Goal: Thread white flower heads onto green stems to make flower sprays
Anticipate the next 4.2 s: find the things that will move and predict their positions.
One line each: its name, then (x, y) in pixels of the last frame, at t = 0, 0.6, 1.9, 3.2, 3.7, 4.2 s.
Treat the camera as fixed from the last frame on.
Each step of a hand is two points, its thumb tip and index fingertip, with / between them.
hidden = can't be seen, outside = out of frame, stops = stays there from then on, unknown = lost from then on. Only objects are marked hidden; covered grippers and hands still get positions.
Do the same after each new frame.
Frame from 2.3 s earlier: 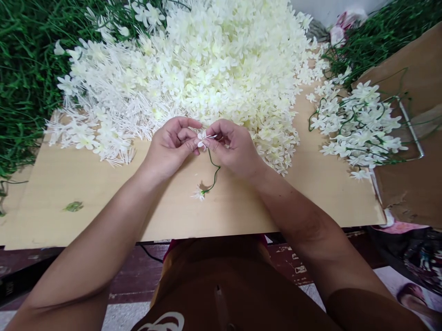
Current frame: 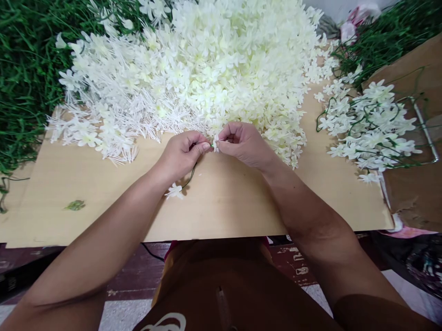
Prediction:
green stem with white blossom: (193, 169) (192, 171) hidden (189, 172) (211, 138) hidden
white flower head: (215, 143) (213, 143) (215, 138) (210, 152) (236, 133) hidden
right hand: (217, 145)/(221, 142) (216, 145)/(219, 143) (209, 143)/(218, 137) (211, 160)/(215, 155) (233, 143)/(241, 140) (345, 104)/(333, 93)

